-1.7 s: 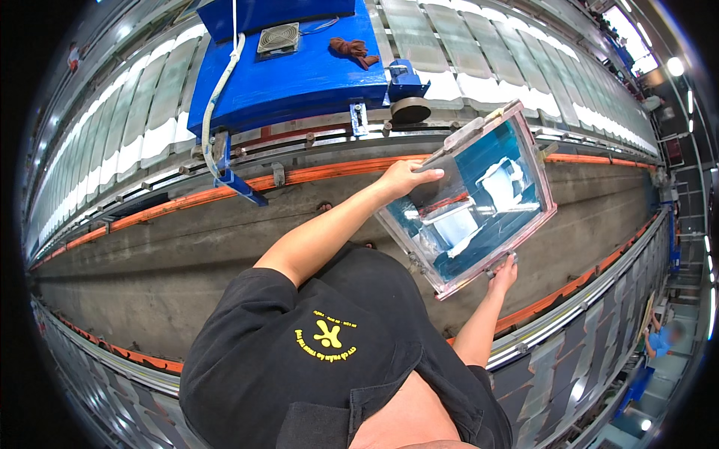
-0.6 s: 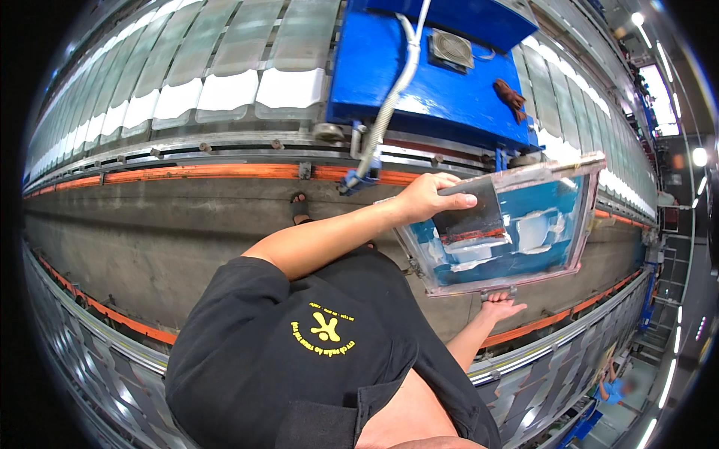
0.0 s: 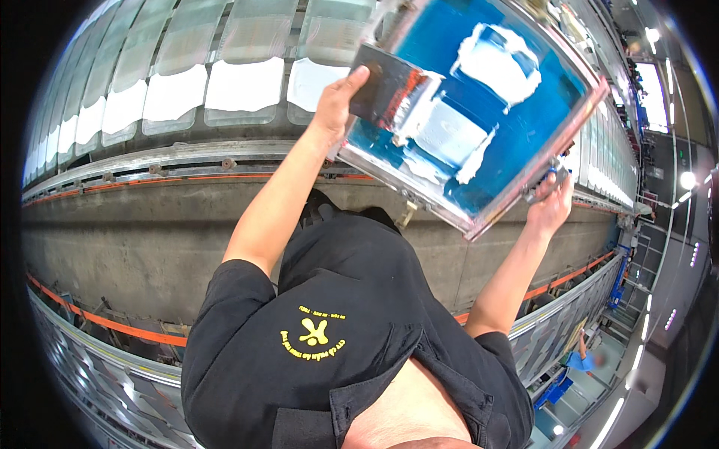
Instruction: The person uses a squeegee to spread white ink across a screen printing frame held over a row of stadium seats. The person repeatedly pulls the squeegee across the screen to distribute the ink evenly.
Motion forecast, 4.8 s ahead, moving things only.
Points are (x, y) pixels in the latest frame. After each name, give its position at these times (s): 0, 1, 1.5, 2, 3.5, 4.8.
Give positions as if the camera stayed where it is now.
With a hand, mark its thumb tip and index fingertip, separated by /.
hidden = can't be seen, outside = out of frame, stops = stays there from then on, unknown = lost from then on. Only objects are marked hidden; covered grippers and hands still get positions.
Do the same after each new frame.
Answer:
blue mesh screen printing frame: (472, 103) (397, 88) (388, 90) (387, 88) (404, 73) (318, 77)
dark grey squeegee: (391, 90) (328, 95) (404, 124) (406, 113) (398, 107) (321, 103)
left hand: (362, 72)/(377, 79) (321, 91)/(316, 88) (394, 132)/(400, 116) (392, 121)/(402, 107) (395, 114)/(392, 106) (300, 111)/(312, 94)
right hand: (574, 180)/(562, 172) (478, 70)/(477, 67) (458, 82)/(461, 79) (453, 83)/(459, 80) (410, 105)/(415, 98) (396, 68)/(405, 66)

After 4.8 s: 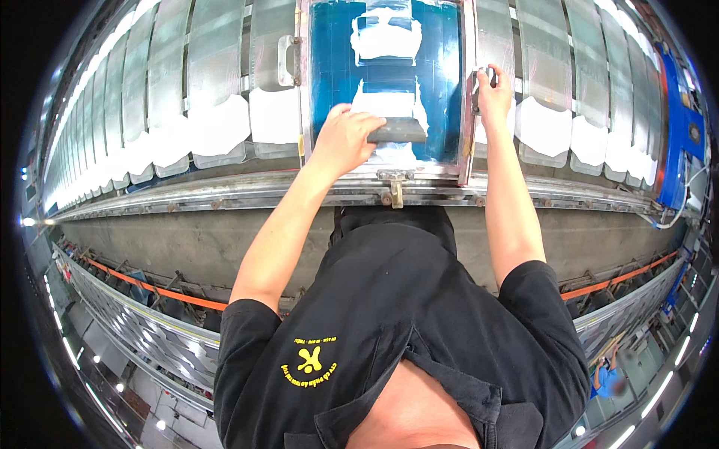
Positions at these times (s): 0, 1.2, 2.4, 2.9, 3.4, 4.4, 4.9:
blue mesh screen printing frame: (386, 81) (384, 76) (296, 85) (297, 86) (276, 85) (300, 83) (250, 87)
dark grey squeegee: (393, 131) (385, 115) (298, 155) (292, 86) (281, 134) (288, 112) (244, 162)
left hand: (370, 142)/(381, 121) (379, 121)/(379, 109) (285, 168)/(289, 148) (278, 98)/(281, 85) (275, 140)/(278, 131) (272, 125)/(281, 107) (231, 174)/(236, 153)
right hand: (479, 72)/(489, 66) (394, 120)/(403, 111) (392, 57)/(401, 49) (381, 60)/(403, 51) (288, 138)/(290, 129) (389, 59)/(396, 58) (326, 54)/(336, 46)

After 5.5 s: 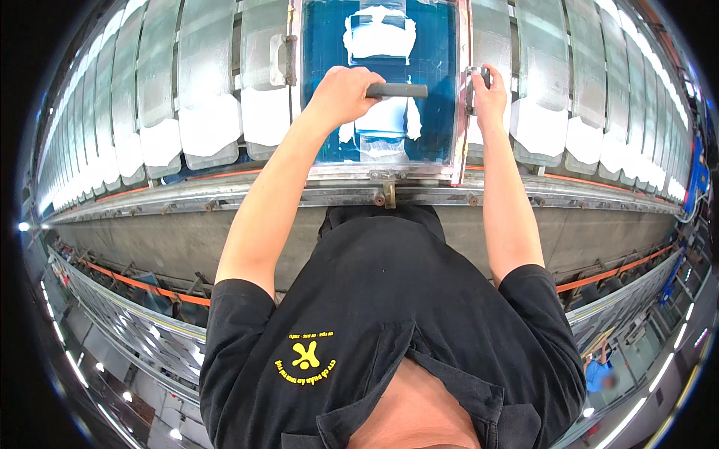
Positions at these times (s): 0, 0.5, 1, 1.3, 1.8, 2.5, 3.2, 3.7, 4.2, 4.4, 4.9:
blue mesh screen printing frame: (381, 79) (379, 75) (379, 75) (379, 75) (380, 74) (294, 82) (278, 83) (278, 83) (297, 81) (294, 81) (230, 91)
dark grey squeegee: (393, 92) (383, 105) (381, 108) (391, 106) (380, 154) (281, 138) (280, 120) (279, 119) (284, 100) (285, 150) (219, 161)
left hand: (376, 99)/(381, 85) (369, 107)/(375, 101) (371, 113)/(372, 106) (375, 118)/(374, 104) (352, 174)/(373, 150) (267, 149)/(271, 131) (273, 126)/(274, 118) (271, 123)/(273, 120) (266, 114)/(274, 95) (269, 170)/(278, 143) (210, 175)/(209, 156)
right hand: (473, 71)/(480, 66) (389, 112)/(395, 99) (389, 115)/(397, 103) (459, 65)/(466, 64) (484, 57)/(481, 61) (383, 56)/(393, 51) (285, 128)/(288, 116) (282, 126)/(289, 114) (381, 55)/(389, 55) (382, 50)/(388, 50) (297, 56)/(306, 52)

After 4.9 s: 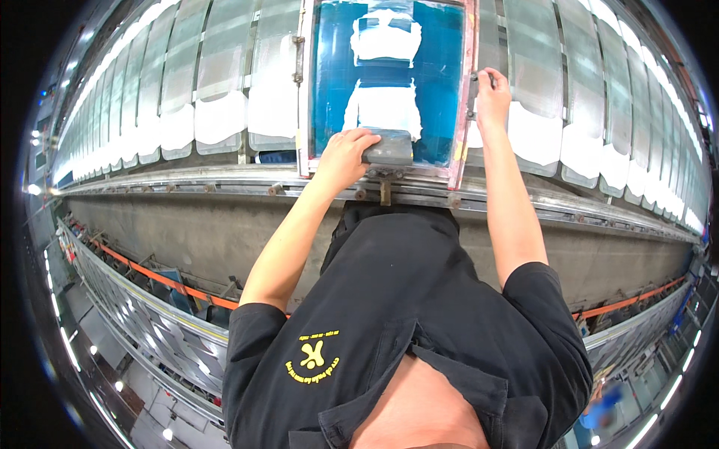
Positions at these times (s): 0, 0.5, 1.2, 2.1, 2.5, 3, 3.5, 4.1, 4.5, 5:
blue mesh screen printing frame: (386, 81) (376, 85) (368, 80) (375, 83) (348, 77) (303, 86) (277, 85) (277, 85) (277, 85) (290, 85)
dark grey squeegee: (385, 148) (379, 88) (371, 103) (370, 118) (339, 149) (281, 136) (286, 80) (284, 84) (281, 110) (283, 151)
left hand: (366, 161)/(375, 138) (363, 97)/(367, 85) (363, 113)/(359, 103) (344, 131)/(361, 111) (316, 163)/(332, 137) (263, 146)/(272, 128) (277, 90)/(280, 82) (282, 92)/(282, 84) (266, 120)/(272, 110) (263, 168)/(275, 144)
right hand: (480, 74)/(482, 73) (463, 76)/(471, 75) (373, 112)/(390, 102) (465, 76)/(467, 80) (447, 60)/(450, 55) (378, 71)/(391, 63) (280, 82)/(293, 68) (283, 92)/(289, 78) (340, 69)/(359, 59) (377, 58)/(391, 51)

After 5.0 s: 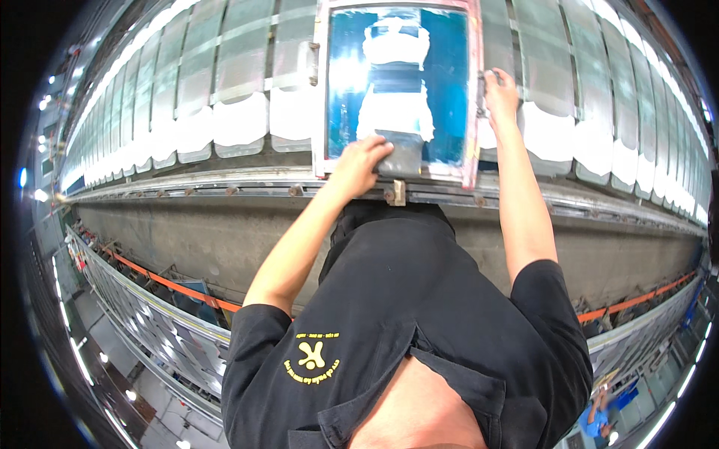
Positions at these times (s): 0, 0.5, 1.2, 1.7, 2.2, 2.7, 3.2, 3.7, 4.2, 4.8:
blue mesh screen printing frame: (398, 85) (316, 86) (289, 85) (289, 85) (289, 85) (311, 91) (267, 88) (256, 99) (233, 101) (233, 101)
dark grey squeegee: (397, 154) (315, 149) (306, 90) (298, 115) (299, 126) (300, 115) (257, 151) (234, 124) (232, 102) (232, 122)
left hand: (370, 172)/(389, 146) (297, 160)/(307, 139) (293, 99)/(297, 89) (292, 127)/(291, 121) (293, 140)/(295, 129) (283, 130)/(294, 108) (245, 164)/(251, 142) (225, 132)/(228, 119) (231, 108)/(234, 102) (233, 126)/(234, 120)
right hand: (486, 73)/(493, 67) (405, 67)/(413, 60) (314, 73)/(330, 52) (298, 123)/(307, 111) (299, 128)/(308, 115) (392, 69)/(396, 71) (338, 62)/(349, 56) (311, 76)/(329, 67) (233, 108)/(236, 98) (234, 128)/(236, 117)

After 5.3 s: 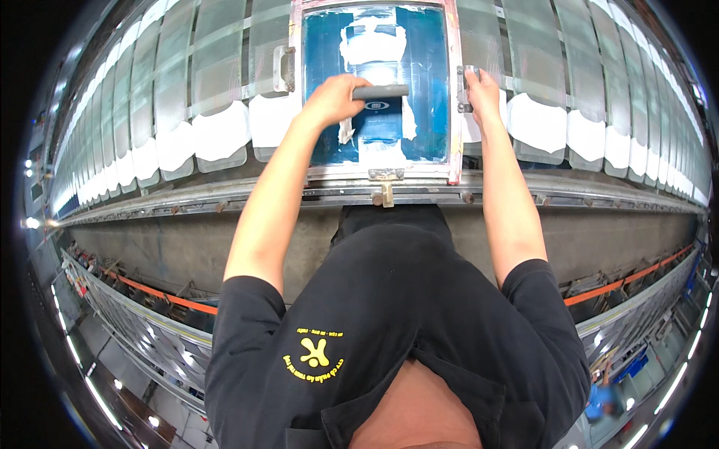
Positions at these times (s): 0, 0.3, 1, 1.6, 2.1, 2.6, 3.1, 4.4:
blue mesh screen printing frame: (376, 84) (373, 83) (304, 93) (277, 94) (277, 94) (299, 92) (285, 90) (211, 112)
dark grey squeegee: (377, 93) (374, 158) (284, 120) (281, 102) (281, 102) (287, 104) (277, 160) (214, 144)
left hand: (359, 105)/(370, 88) (347, 178)/(366, 151) (271, 132)/(276, 117) (279, 115)/(280, 104) (278, 108)/(280, 101) (273, 115)/(280, 100) (261, 182)/(268, 155) (210, 152)/(213, 140)
right hand: (466, 68)/(470, 66) (468, 54)/(473, 54) (378, 70)/(394, 63) (283, 111)/(287, 97) (281, 110)/(288, 96) (378, 67)/(392, 60) (367, 49)/(376, 45) (218, 147)/(218, 140)

